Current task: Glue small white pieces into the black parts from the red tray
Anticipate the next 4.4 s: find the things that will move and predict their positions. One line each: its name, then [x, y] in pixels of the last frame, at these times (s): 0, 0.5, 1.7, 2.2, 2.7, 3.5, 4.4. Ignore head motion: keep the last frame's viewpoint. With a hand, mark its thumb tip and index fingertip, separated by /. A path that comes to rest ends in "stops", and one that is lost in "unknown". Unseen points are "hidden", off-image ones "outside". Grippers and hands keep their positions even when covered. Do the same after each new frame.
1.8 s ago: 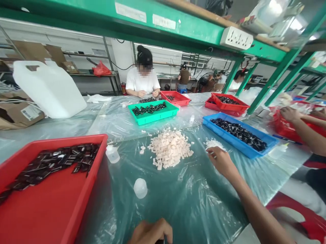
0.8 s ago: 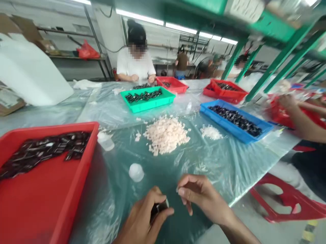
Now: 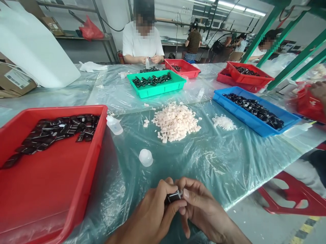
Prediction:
translucent glue squeeze bottle: [146, 158] [146, 158] [146, 158] [146, 158] [146, 158] [145, 156] [175, 145]
small black plastic part: hidden hidden hidden hidden hidden [123, 146] [146, 152]

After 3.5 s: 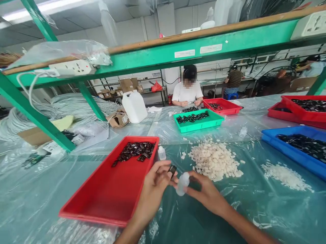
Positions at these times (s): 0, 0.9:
translucent glue squeeze bottle: [182, 184] [208, 183]
small black plastic part: [173, 171] [184, 181]
left hand: [171, 170]/[172, 168] [183, 184]/[189, 177]
right hand: [185, 187]/[184, 181] [206, 188]/[201, 174]

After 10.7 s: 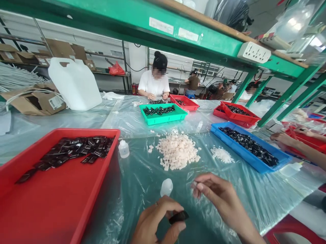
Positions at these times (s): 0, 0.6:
small white insert piece: [195, 184] [184, 213]
right hand: [197, 182]/[193, 183] [187, 206]/[185, 218]

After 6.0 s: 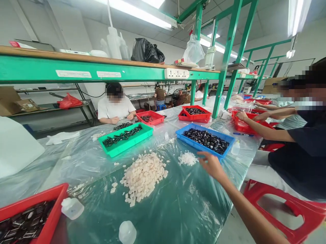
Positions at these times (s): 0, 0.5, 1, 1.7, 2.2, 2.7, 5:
translucent glue squeeze bottle: [127, 232] [127, 232] [127, 232] [127, 219] [131, 201] [132, 209] [137, 207]
small black plastic part: hidden hidden hidden outside [111, 222] [106, 223] [116, 223]
right hand: [196, 155]/[196, 152] [158, 217]/[150, 203] outside/[135, 224] [122, 235]/[121, 223] [129, 213]/[127, 195] [136, 212]/[125, 204] [141, 214]/[132, 203]

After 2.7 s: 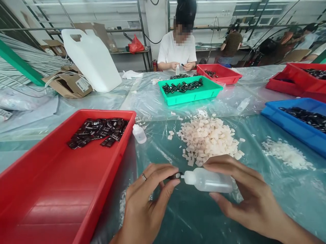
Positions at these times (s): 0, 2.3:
translucent glue squeeze bottle: [210, 181] [229, 192]
small black plastic part: [175, 176] [187, 185]
left hand: [173, 179]/[180, 173] [180, 186]/[191, 180]
right hand: [212, 187]/[204, 170] [231, 203]/[223, 182]

